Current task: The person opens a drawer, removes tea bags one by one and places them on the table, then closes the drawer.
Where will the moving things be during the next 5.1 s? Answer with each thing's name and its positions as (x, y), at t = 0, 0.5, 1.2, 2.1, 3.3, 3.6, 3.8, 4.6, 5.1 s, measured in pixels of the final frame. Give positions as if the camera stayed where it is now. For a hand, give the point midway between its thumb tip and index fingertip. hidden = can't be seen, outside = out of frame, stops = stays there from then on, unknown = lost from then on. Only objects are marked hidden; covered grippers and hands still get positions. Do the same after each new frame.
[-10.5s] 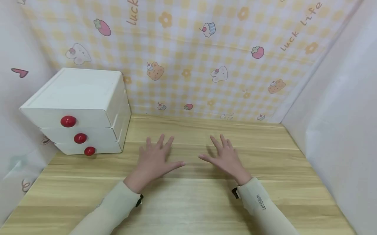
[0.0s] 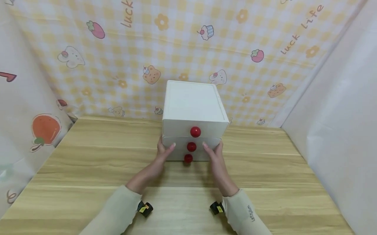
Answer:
white three-drawer cabinet: (193, 121) (201, 120) stops
white drawer with red knob: (195, 129) (203, 128) stops
white drawer with red knob: (191, 144) (199, 143) stops
left hand: (165, 137) (173, 137) (173, 135) (167, 129) (170, 127) (174, 138) (184, 145) (206, 137) (211, 132)
right hand: (209, 138) (217, 137) (218, 137) (221, 135) (233, 115) (230, 112) (225, 109) (214, 104) (212, 104)

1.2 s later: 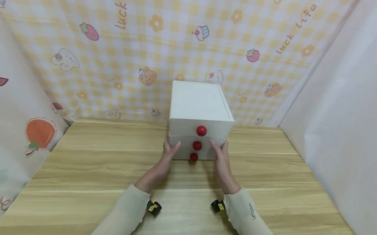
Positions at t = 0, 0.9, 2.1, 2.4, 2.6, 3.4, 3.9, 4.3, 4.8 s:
left hand: (170, 137) (163, 130) (167, 129) (171, 139) (181, 147) (203, 138) (208, 133) (209, 132) (204, 133)
right hand: (215, 138) (218, 136) (230, 116) (227, 112) (222, 109) (211, 105) (209, 105) (208, 101) (211, 99)

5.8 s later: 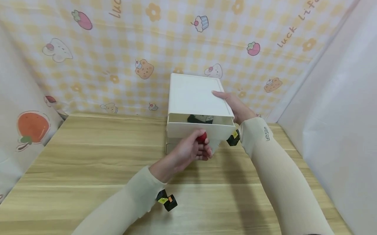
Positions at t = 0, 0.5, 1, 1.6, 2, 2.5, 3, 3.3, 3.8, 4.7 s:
white drawer with red knob: (201, 132) (202, 140) (203, 151) (204, 165) stops
black and white tea bag packet: (201, 119) (201, 119) (201, 119) (201, 119) (201, 119) (201, 119) (201, 119) (208, 144) (208, 145) (210, 139)
left hand: (203, 137) (204, 147) (206, 160) (210, 175) (214, 199) (216, 195) (203, 148) (206, 151) (205, 151) (201, 140)

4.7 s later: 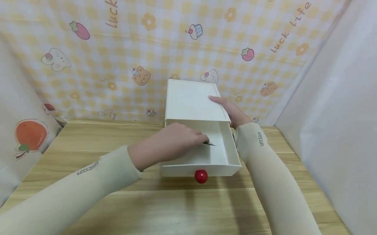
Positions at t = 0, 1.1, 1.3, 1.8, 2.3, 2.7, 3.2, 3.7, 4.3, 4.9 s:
black and white tea bag packet: (205, 143) (149, 137) (134, 134) (120, 142) (114, 149) (114, 150) (113, 152) (111, 153) (107, 153) (107, 153)
left hand: (197, 144) (150, 135) (135, 134) (120, 144) (107, 150) (108, 153) (111, 157) (115, 157) (132, 158) (166, 150)

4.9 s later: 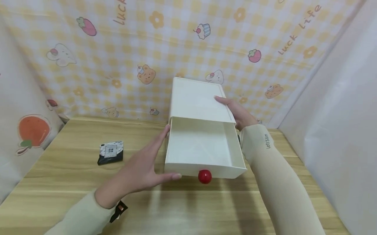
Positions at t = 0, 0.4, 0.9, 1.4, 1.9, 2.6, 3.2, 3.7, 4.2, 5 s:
white drawer with red knob: (204, 171) (204, 163) (202, 140) (201, 129) stops
left hand: (172, 151) (175, 137) (176, 118) (177, 108) (177, 109) (170, 130) (194, 159) (200, 149) (199, 148) (199, 153)

